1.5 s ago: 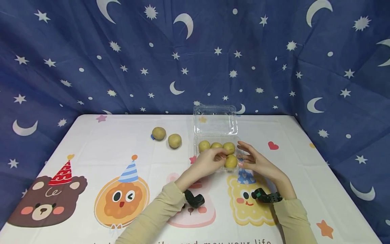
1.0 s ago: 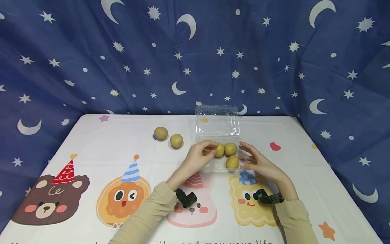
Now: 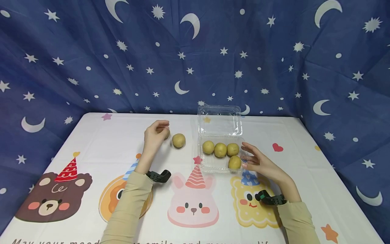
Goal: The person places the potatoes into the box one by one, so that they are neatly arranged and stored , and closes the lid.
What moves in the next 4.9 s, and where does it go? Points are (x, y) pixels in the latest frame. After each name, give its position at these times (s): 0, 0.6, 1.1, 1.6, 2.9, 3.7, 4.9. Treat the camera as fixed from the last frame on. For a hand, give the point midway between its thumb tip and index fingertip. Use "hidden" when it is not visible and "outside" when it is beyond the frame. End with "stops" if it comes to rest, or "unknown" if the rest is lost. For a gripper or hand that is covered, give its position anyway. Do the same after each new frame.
yellow-brown potato: (166, 134) (163, 133) (163, 132) (163, 133) (164, 127) (177, 129) (199, 138)
left hand: (168, 125) (160, 128) (162, 131) (162, 131) (164, 125) (177, 127) (199, 138)

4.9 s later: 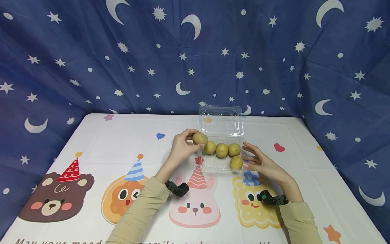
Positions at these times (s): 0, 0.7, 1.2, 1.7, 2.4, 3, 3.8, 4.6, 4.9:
yellow-brown potato: (200, 139) (216, 150) (226, 158) (226, 161) stops
left hand: (200, 139) (216, 151) (228, 157) (226, 160) (223, 154) (205, 140) (178, 131) (181, 139) (181, 140)

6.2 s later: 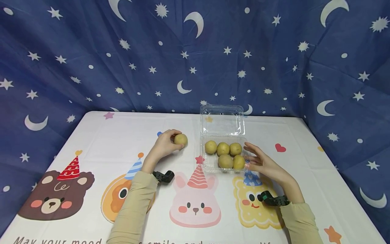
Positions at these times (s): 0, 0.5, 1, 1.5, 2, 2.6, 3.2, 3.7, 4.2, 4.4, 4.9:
yellow potato: (180, 140) (183, 138) (193, 137) (207, 147) (211, 156) (211, 160) stops
left hand: (182, 140) (185, 137) (194, 137) (208, 146) (213, 156) (212, 159) (212, 153) (203, 137) (196, 128) (198, 126) (199, 121)

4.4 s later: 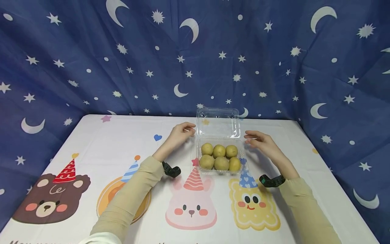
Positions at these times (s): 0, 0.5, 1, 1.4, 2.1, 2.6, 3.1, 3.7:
clear plastic box with hinged lid: (219, 140) (219, 140) (220, 138) (221, 141) (221, 153) (221, 155) stops
left hand: (194, 128) (195, 124) (196, 121) (197, 124) (197, 138) (197, 150) (196, 155) (199, 167)
right hand: (246, 135) (242, 124) (243, 119) (247, 121) (249, 139) (246, 151) (247, 157) (244, 172)

